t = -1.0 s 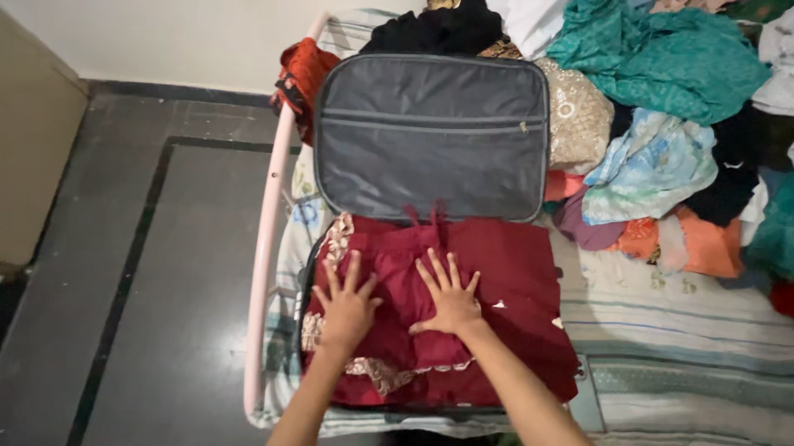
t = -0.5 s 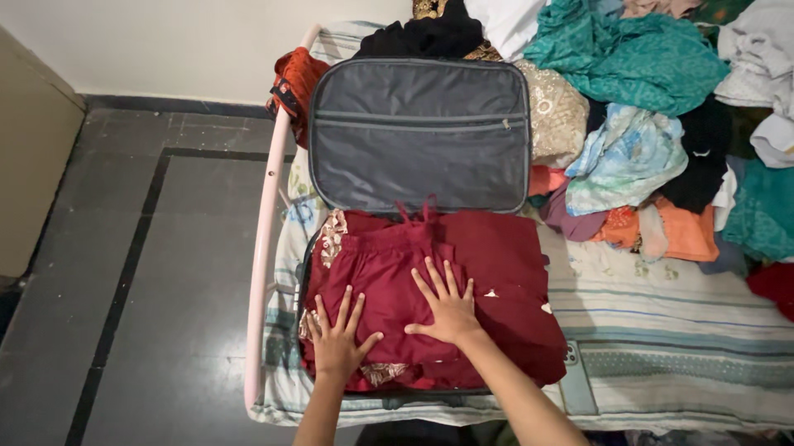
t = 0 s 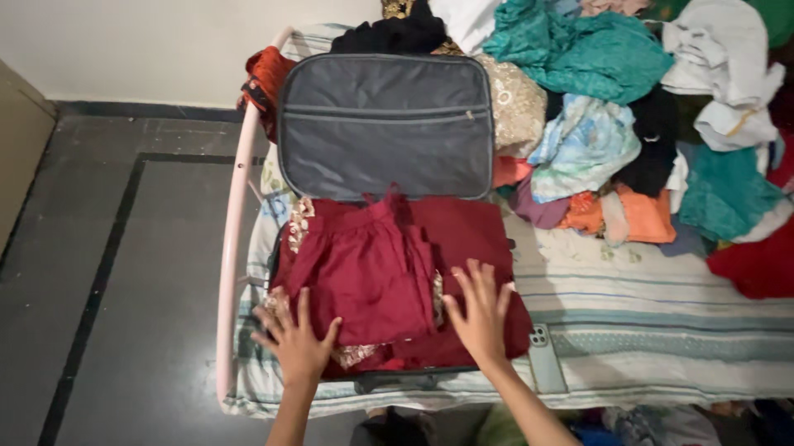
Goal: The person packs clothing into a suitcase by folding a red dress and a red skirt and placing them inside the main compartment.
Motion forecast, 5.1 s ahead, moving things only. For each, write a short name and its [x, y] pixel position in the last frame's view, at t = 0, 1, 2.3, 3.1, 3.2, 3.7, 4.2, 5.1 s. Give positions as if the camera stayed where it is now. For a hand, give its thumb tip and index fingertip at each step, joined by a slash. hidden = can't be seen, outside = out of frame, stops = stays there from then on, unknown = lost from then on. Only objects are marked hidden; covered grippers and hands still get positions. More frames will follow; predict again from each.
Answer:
left hand: [337, 321]/[303, 289] [326, 328]/[286, 298] [266, 328]/[249, 300] [227, 306]/[207, 273] [230, 303]/[210, 270] [246, 294]/[232, 262] [247, 291]/[236, 259] [244, 286]/[232, 254]
right hand: [446, 298]/[459, 268] [458, 327]/[498, 291] [508, 312]/[526, 278] [542, 300]/[560, 264] [540, 299]/[559, 263] [530, 300]/[546, 265] [523, 301]/[538, 269] [514, 294]/[527, 262]

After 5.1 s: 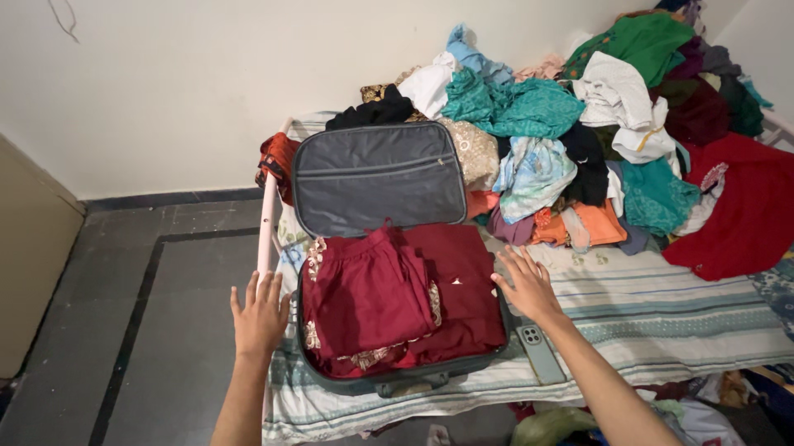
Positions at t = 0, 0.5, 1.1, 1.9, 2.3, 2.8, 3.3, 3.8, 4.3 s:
grey suitcase lid: [378, 178] [378, 178] [378, 178] [380, 188] [380, 177] [402, 211] [407, 281] [404, 295] [406, 298]
left hand: [288, 296]/[277, 273] [298, 273]/[286, 255] [325, 248]/[311, 237] [307, 229]/[288, 228] [284, 223]/[291, 227] [278, 233]/[285, 235] [295, 288]/[289, 279] [317, 344]/[304, 307] [354, 336]/[340, 306]
right hand: [494, 278]/[500, 254] [491, 261]/[494, 237] [471, 231]/[476, 214] [460, 204]/[471, 194] [482, 187]/[477, 195] [506, 200]/[493, 207] [501, 261]/[504, 248] [491, 326]/[498, 289] [481, 330]/[488, 291]

